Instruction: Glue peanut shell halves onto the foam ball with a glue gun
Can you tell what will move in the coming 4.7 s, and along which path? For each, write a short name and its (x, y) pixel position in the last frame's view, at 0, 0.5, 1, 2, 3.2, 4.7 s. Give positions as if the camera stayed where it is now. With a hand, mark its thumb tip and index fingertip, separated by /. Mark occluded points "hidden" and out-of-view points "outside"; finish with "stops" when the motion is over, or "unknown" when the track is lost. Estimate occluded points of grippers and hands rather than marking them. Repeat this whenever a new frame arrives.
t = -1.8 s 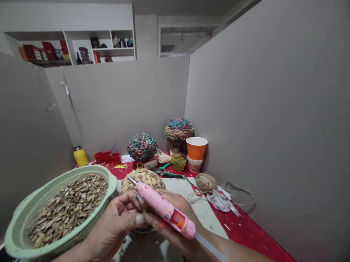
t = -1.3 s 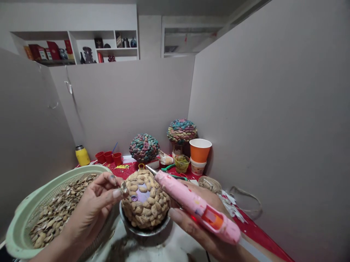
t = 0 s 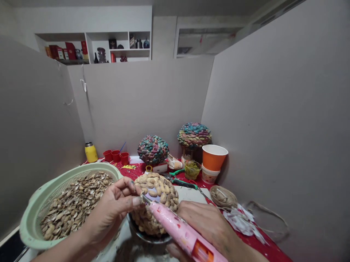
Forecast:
left hand: (141, 200)/(136, 192) (142, 201)/(136, 194) (143, 201)/(137, 193) (141, 201)/(136, 190) (139, 197)/(132, 185) (141, 198)/(130, 189)
right hand: (169, 234)/(187, 239) (168, 233)/(187, 238) (167, 236)/(179, 234) (171, 230)/(186, 234) stops

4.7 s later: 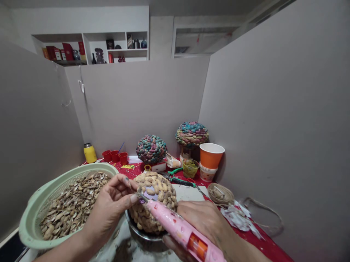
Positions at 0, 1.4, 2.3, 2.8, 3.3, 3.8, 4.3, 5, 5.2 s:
pink hot glue gun: (180, 230) (195, 220) (183, 176) (184, 177) (184, 177) (184, 179) (178, 186) (169, 197) (164, 197)
peanut shell half: (139, 194) (127, 184) hidden hidden hidden (148, 196) (144, 197) hidden hidden
left hand: (138, 196)/(128, 188) (126, 188)/(115, 180) (142, 201)/(150, 203) (143, 202)/(152, 204) (142, 207)/(154, 204) (142, 198)/(145, 187) (143, 196)/(137, 176) (146, 192)/(143, 175) (145, 194)/(143, 176)
right hand: (166, 229)/(182, 232) (175, 213)/(175, 211) (173, 176)/(167, 182) (172, 177)/(165, 180) stops

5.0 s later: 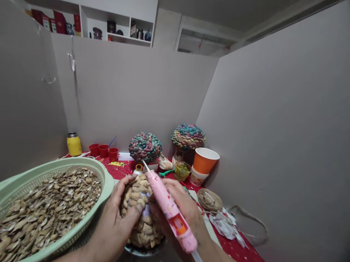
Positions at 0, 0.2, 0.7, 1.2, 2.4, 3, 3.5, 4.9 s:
pink hot glue gun: (168, 209) (162, 207) (161, 206) (168, 212) (159, 228) (178, 185) (174, 190) (173, 193)
right hand: (158, 199)/(152, 194) (158, 199)/(151, 202) (158, 201)/(152, 202) (156, 202)/(152, 200) (153, 206)/(146, 211) (165, 188)/(164, 188) (164, 194)/(169, 198) (162, 195)/(161, 189)

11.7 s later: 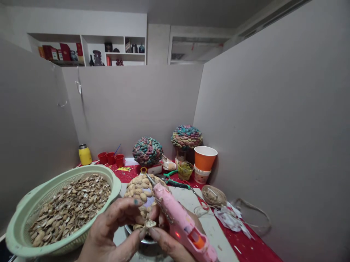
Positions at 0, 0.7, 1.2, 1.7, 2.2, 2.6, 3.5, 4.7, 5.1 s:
pink hot glue gun: (180, 222) (188, 203) (193, 194) (177, 203) (178, 204) (179, 205) (186, 230) (169, 238) (168, 239)
peanut shell half: (150, 225) (119, 197) hidden hidden hidden hidden hidden hidden hidden
peanut shell half: hidden hidden hidden (154, 224) (151, 217) (156, 225) (137, 211) stops
left hand: (141, 230)/(139, 207) (117, 204)/(115, 197) (85, 193)/(92, 183) (150, 237)/(160, 234) (150, 221)/(147, 215) (155, 223)/(151, 221) (135, 210)/(131, 206) (137, 214)/(133, 208) (138, 214)/(132, 209)
right hand: (155, 230)/(154, 222) (166, 210)/(164, 214) (172, 198)/(168, 196) (160, 217)/(156, 218) (160, 213)/(159, 221) (154, 217)/(159, 214) (168, 241)/(160, 235) outside/(177, 249) (165, 261)/(178, 248)

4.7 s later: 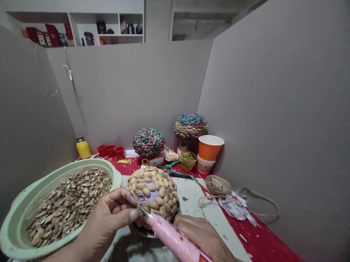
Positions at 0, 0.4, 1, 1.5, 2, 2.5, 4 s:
peanut shell half: (139, 210) (140, 212) (140, 211) (138, 207) (137, 204) (136, 202) (138, 209)
left hand: (139, 214)/(134, 206) (140, 213)/(134, 207) (139, 212)/(131, 201) (137, 210)/(129, 198) (135, 208)/(127, 194) (135, 205)/(126, 192) (139, 210)/(129, 200)
right hand: outside/(186, 251) outside/(186, 250) (174, 254)/(190, 253) (172, 253)/(190, 254) (169, 249)/(190, 254) (171, 250)/(190, 259) unknown

